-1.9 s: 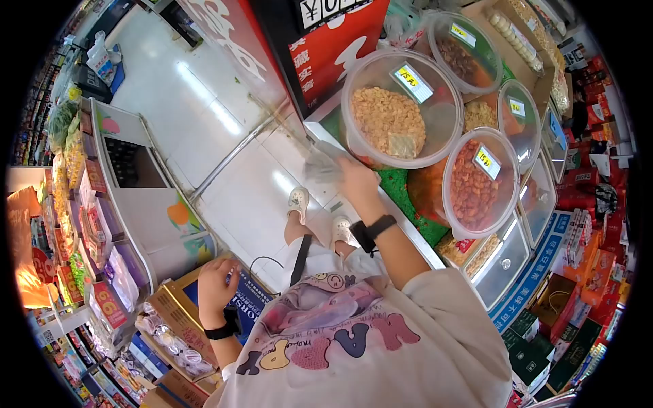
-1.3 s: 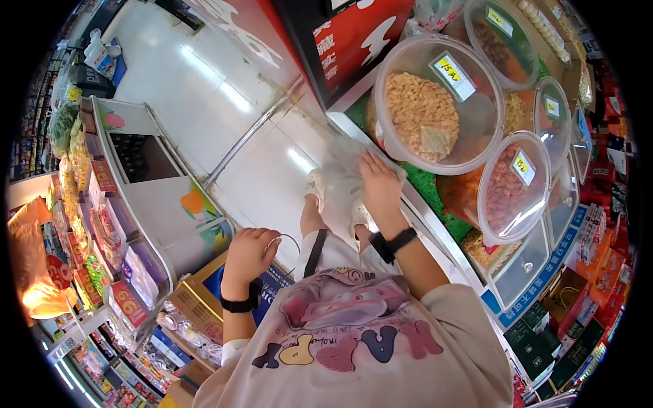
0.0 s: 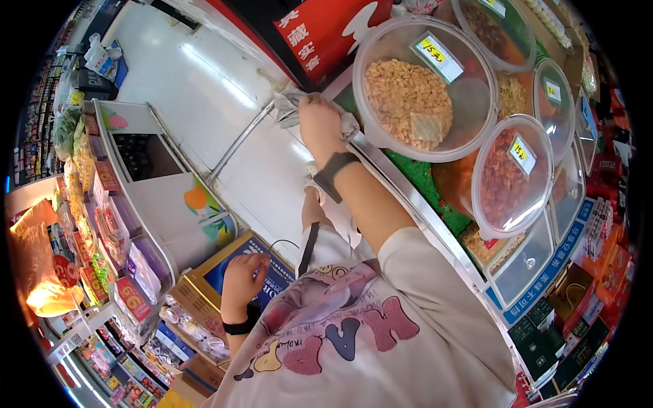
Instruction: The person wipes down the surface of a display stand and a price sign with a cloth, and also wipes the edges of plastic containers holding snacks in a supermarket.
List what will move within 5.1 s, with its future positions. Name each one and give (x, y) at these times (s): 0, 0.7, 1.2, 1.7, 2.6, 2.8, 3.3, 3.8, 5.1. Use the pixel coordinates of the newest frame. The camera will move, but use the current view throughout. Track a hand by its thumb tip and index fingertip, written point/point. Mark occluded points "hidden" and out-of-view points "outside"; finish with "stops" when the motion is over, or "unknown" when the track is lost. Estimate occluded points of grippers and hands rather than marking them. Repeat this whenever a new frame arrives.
grey cleaning cloth: (304, 110) (327, 138) (404, 214) (447, 264) (426, 229) (408, 209) (448, 261) (455, 276) (467, 292)
left hand: (265, 264)/(266, 261) (259, 257)/(262, 248) outside (427, 308)/(447, 310) (370, 249)/(379, 241) (370, 252)/(379, 244) (380, 251)/(389, 243) (390, 247)/(400, 239) (391, 249)/(401, 243)
right hand: (307, 109)/(308, 106) (334, 142)/(333, 136) (419, 227)/(414, 212) (453, 279)/(453, 264) (433, 248)/(433, 238) (412, 220)/(413, 212) (457, 274)/(459, 259) (463, 290)/(466, 274) (474, 298)/(481, 286)

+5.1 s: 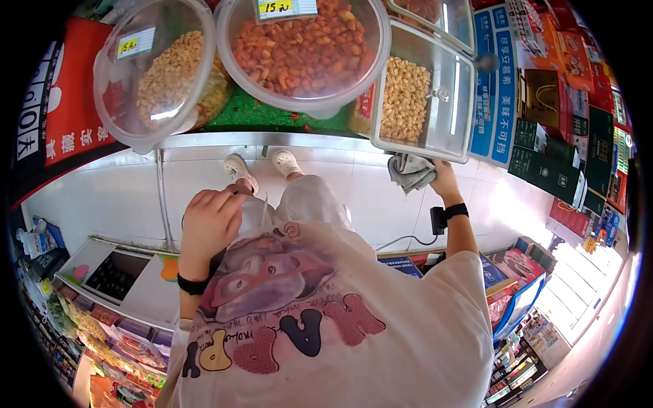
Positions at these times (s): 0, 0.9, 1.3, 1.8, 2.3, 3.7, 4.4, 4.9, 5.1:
grey cleaning cloth: (411, 171) (404, 170) (330, 158) (231, 159) (337, 163) (205, 160) (332, 162) (303, 160) (269, 158)
left hand: (237, 211)/(241, 199) (231, 192)/(235, 182) (253, 208)/(257, 198) (244, 214)/(246, 203) (252, 198)/(253, 185) (209, 227)/(207, 217) (252, 198)/(255, 185) (239, 202)/(242, 190) (233, 206)/(235, 194)
right hand: (426, 171)/(422, 155) (418, 168)/(415, 151) (355, 165)/(339, 142) (250, 163)/(236, 139) (365, 164)/(346, 143) (225, 157)/(210, 144) (362, 167)/(340, 148) (332, 163)/(308, 141) (297, 160)/(272, 142)

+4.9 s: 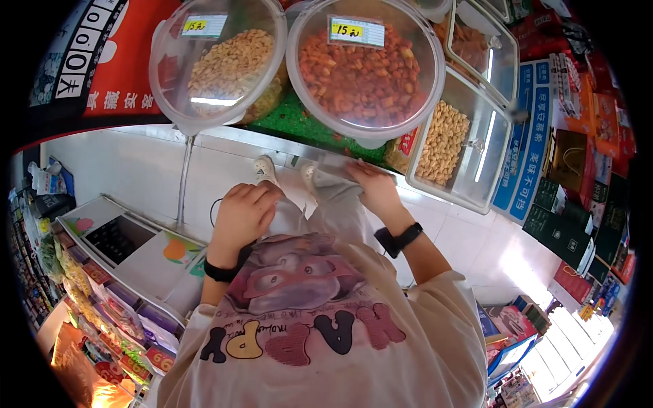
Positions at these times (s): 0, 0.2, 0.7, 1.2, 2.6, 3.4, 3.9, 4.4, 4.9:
grey cleaning cloth: (337, 181) (305, 171) (333, 179) (334, 182) (272, 165) (327, 177) (252, 158) (240, 156) (334, 180)
left hand: (271, 206)/(276, 195) (264, 208)/(269, 198) (268, 208)/(274, 197) (281, 211)/(285, 200) (316, 219)/(340, 186) (355, 231)/(385, 207) (286, 211)/(307, 176) (283, 203)/(302, 168) (372, 233)/(403, 210)
right hand: (364, 189)/(346, 164) (331, 179)/(312, 156) (358, 187)/(340, 163) (361, 194)/(345, 166) (293, 172)/(279, 150) (344, 185)/(332, 163) (267, 163)/(260, 146) (257, 160)/(248, 142) (362, 188)/(347, 165)

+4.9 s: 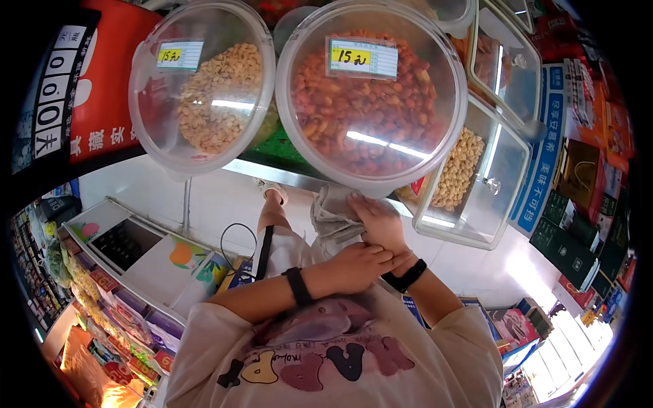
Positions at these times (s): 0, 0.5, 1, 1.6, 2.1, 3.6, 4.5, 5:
grey cleaning cloth: (338, 213) (329, 210) (267, 195) (281, 197) (260, 192) (383, 226) stops
left hand: (374, 272)/(408, 252) (361, 269)/(393, 253) (301, 258)/(329, 228) (324, 256)/(358, 229) (305, 254)/(331, 225) (341, 187)/(353, 179) (359, 199)/(359, 187) (357, 240)/(368, 232)
right hand: (366, 221)/(351, 198) (354, 218)/(342, 197) (283, 200)/(275, 179) (304, 200)/(294, 180) (282, 196)/(269, 177) (403, 233)/(394, 217) stops

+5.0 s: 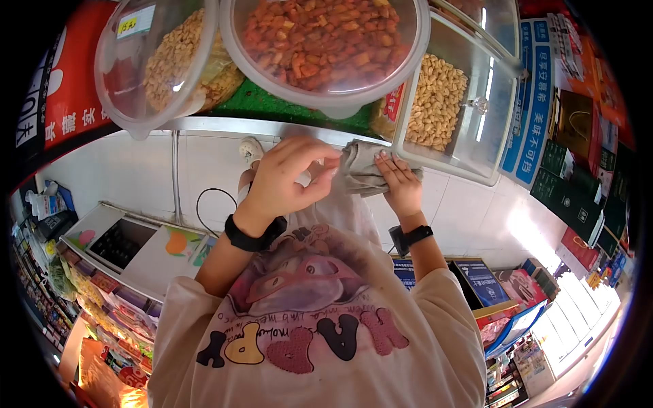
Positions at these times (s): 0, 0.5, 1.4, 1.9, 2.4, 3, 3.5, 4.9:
grey cleaning cloth: (368, 168) (369, 169) (367, 170) (304, 156) (214, 151) (269, 158) (222, 154) (258, 156)
left hand: (326, 170)/(336, 155) (326, 160)/(333, 146) (343, 148)/(347, 133) (247, 163)/(245, 159) (136, 236)/(149, 242) outside (166, 216)/(160, 224) (156, 244)/(149, 245)
right hand: (388, 177)/(377, 157) (392, 177)/(377, 157) (390, 178)/(377, 157) (322, 165)/(308, 144) (226, 153)/(215, 137) (293, 171)/(272, 142) (242, 153)/(225, 138) (289, 155)/(262, 142)

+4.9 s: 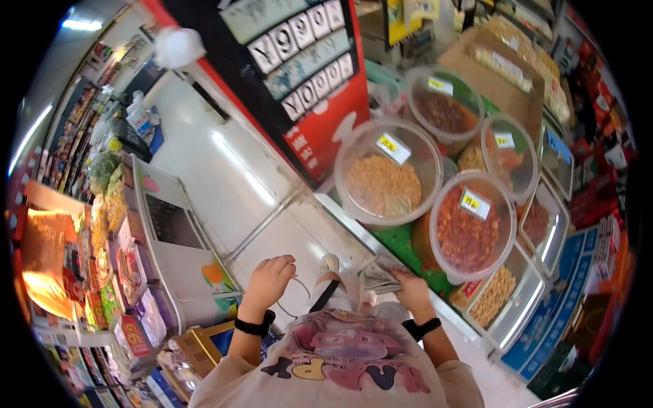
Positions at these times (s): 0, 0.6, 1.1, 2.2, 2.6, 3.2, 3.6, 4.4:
grey cleaning cloth: (382, 277) (441, 223) outside (260, 27) (312, 13) outside (252, 15) outside
left hand: (295, 275)/(290, 271) (266, 167)/(255, 162) (260, 128)/(239, 132) (267, 143)/(248, 121) (268, 130)/(246, 122) (268, 129)/(246, 127) (263, 137)/(246, 126) (264, 135)/(257, 124)
right hand: (400, 288)/(391, 271) (437, 248)/(445, 229) (408, 15)/outside (266, 43)/(249, 34) (340, 19)/outside outside (273, 20)/(243, 17) outside

